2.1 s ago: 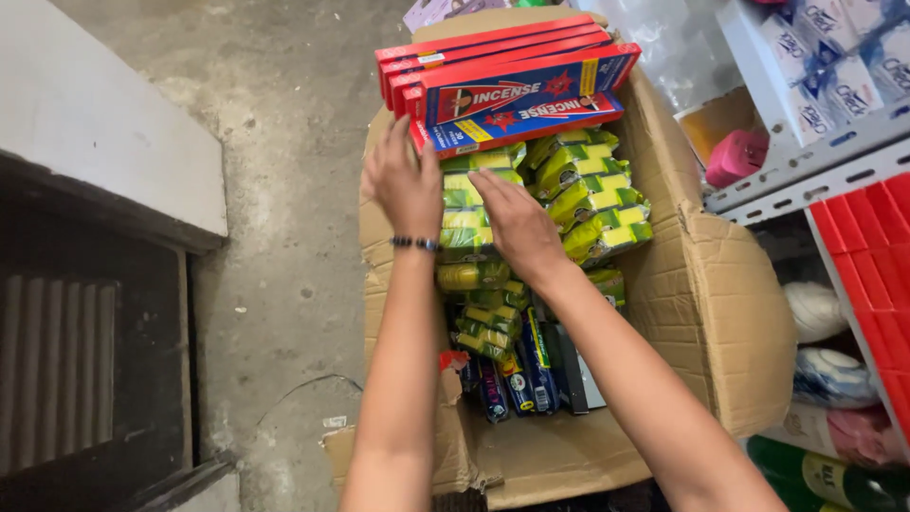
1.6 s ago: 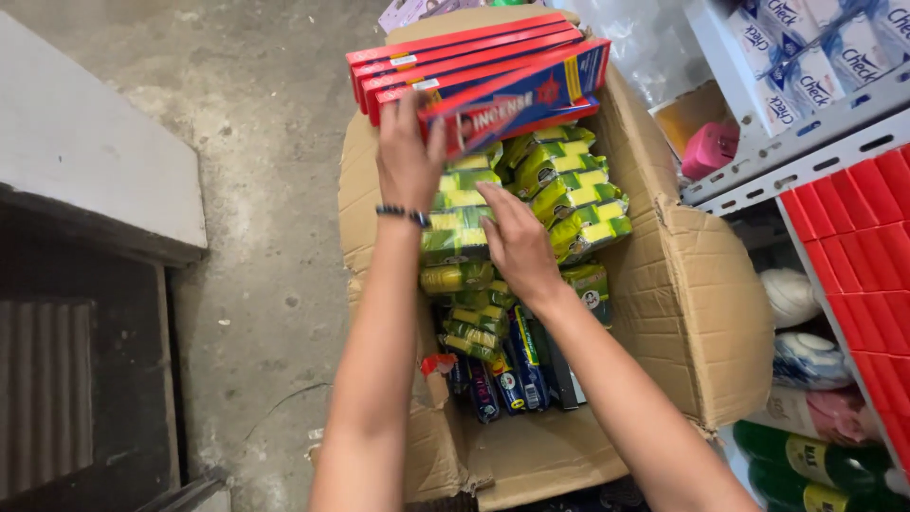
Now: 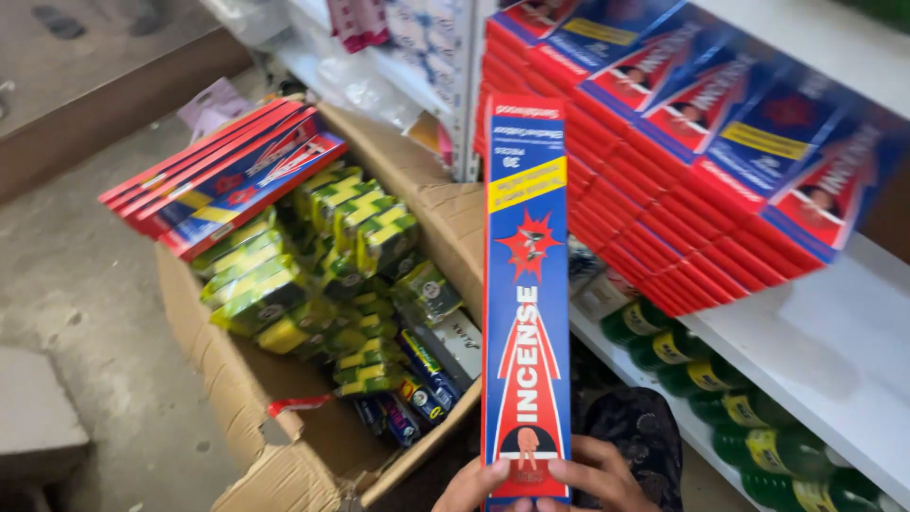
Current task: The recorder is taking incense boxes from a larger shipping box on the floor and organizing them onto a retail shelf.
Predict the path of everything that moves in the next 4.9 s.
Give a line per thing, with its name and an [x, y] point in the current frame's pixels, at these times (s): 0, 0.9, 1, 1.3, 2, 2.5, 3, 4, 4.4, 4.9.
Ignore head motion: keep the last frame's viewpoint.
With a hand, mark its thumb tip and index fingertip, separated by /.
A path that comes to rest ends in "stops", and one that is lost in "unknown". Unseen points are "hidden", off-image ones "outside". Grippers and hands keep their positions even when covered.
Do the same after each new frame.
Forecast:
red and blue incense box: [526, 296] [670, 285] [674, 268] [635, 230] [570, 165] [557, 131] [533, 91] [520, 36] [518, 28] [538, 12]
left hand: [497, 461]/[522, 443] [640, 487]/[645, 463] [644, 469]/[633, 434] [603, 425]/[587, 386] [507, 333]/[481, 287] [482, 282]/[443, 233] [461, 234]/[423, 182] [445, 140]/[413, 85] [447, 122]/[419, 69] [476, 92]/[443, 33]
right hand: [550, 503]/[553, 475] [650, 493]/[664, 465] [646, 477]/[665, 444] [624, 437]/[652, 388] [535, 351]/[557, 295] [508, 308]/[529, 247] [482, 253]/[499, 195] [464, 171]/[477, 116] [468, 153]/[481, 105] [490, 119]/[503, 73]

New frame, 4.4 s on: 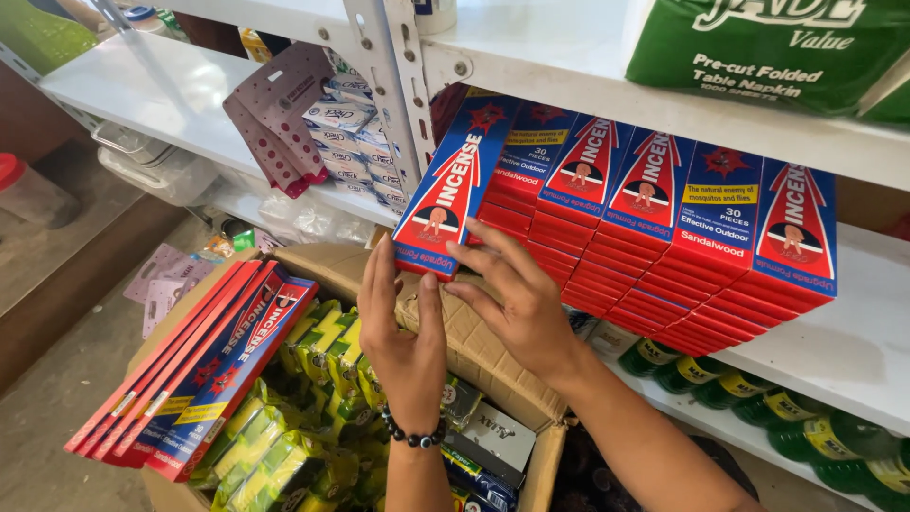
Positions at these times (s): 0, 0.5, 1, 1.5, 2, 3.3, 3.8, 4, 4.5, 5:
red and blue incense box: [461, 166] [471, 142] [472, 128] [474, 120] [470, 118] [476, 112] [477, 111] [477, 108] [478, 111] hidden
left hand: [427, 275]/[385, 238] [443, 235]/[394, 194] [458, 221]/[400, 179] [461, 197]/[399, 161] [464, 181]/[410, 151] [447, 162]/[421, 141] [443, 161]/[425, 141] [446, 165]/[425, 137] [460, 296]/[421, 263] [454, 481]/[424, 455]
right hand: [454, 292]/[454, 249] [462, 250]/[461, 209] [471, 233]/[464, 196] [475, 207]/[469, 178] [482, 191]/[472, 160] [476, 169]/[478, 144] [478, 166]/[477, 147] [479, 166]/[477, 147] [490, 170]/[476, 135] [441, 439]/[442, 432]

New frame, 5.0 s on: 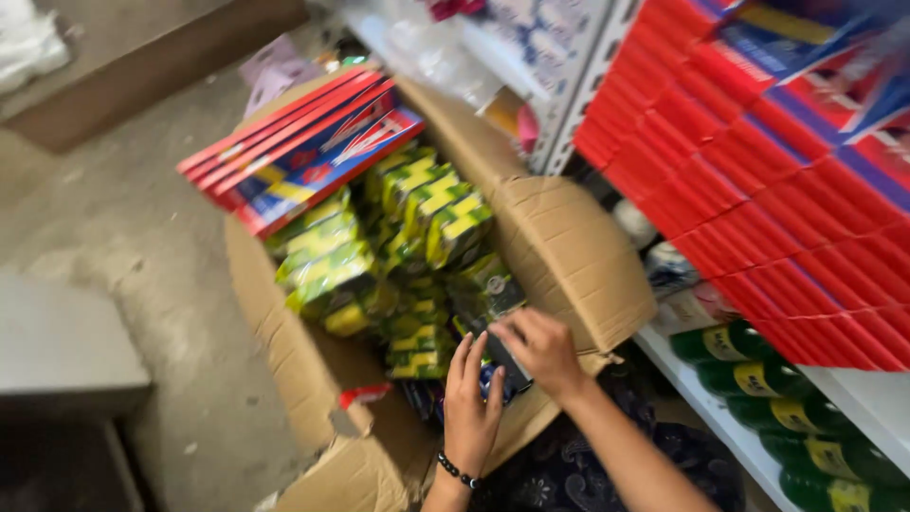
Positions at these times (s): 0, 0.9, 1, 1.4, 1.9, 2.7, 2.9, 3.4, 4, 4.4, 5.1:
red and blue incense box: [330, 172] [330, 172] [330, 172] [330, 172] [330, 172] [329, 162] [339, 181] [393, 239] [481, 295] [583, 287] [749, 308]
left hand: [499, 370]/[481, 335] [476, 397]/[462, 380] [471, 396]/[457, 376] [350, 358]/[335, 339] [252, 238]/[225, 216] [291, 260]/[274, 239] [326, 279]/[309, 260] [396, 345]/[383, 311] [487, 438]/[484, 414] [551, 489]/[552, 464] outside
right hand: [501, 329]/[504, 324] [476, 383]/[470, 365] [475, 382]/[468, 366] [441, 345]/[448, 340] [319, 266]/[312, 257] [308, 255]/[284, 226] [337, 263]/[313, 245] [416, 349]/[401, 305] [516, 435]/[507, 415] outside/[618, 502] outside

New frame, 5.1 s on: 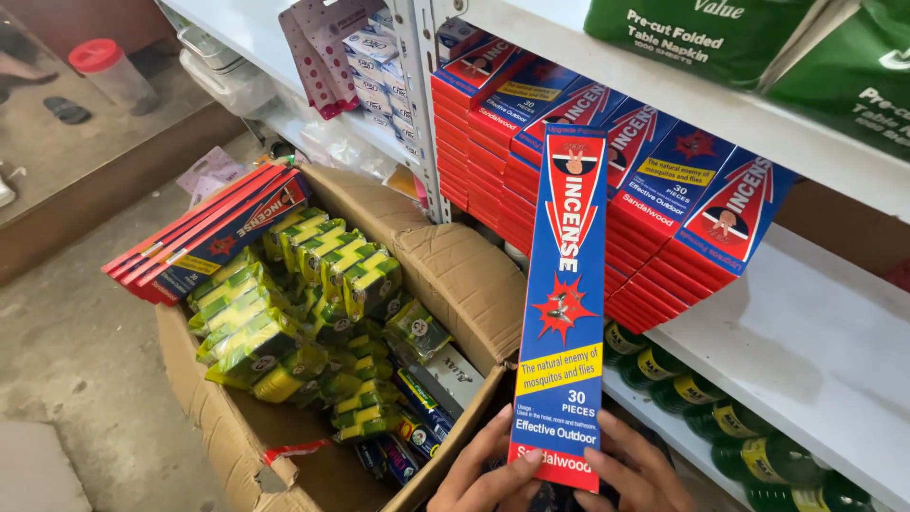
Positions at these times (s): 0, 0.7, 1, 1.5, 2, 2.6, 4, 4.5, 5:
red and blue incense box: [566, 292] [557, 278] [548, 262] [534, 228] [522, 193] [516, 154] [534, 77] [538, 69] [539, 71]
left hand: [537, 475]/[538, 456] [536, 458]/[526, 433] [524, 438]/[502, 409] [496, 409]/[449, 378] [484, 367]/[444, 322] [483, 297]/[438, 242] [485, 154]/[450, 110] [487, 142]/[461, 89] [489, 148]/[463, 94]
right hand: [577, 490]/[589, 454] [582, 480]/[585, 444] [568, 454]/[580, 424] [546, 414]/[554, 379] [527, 352]/[538, 319] [504, 278]/[514, 250] [504, 150]/[509, 131] [508, 129]/[511, 111] [511, 132]/[513, 116]

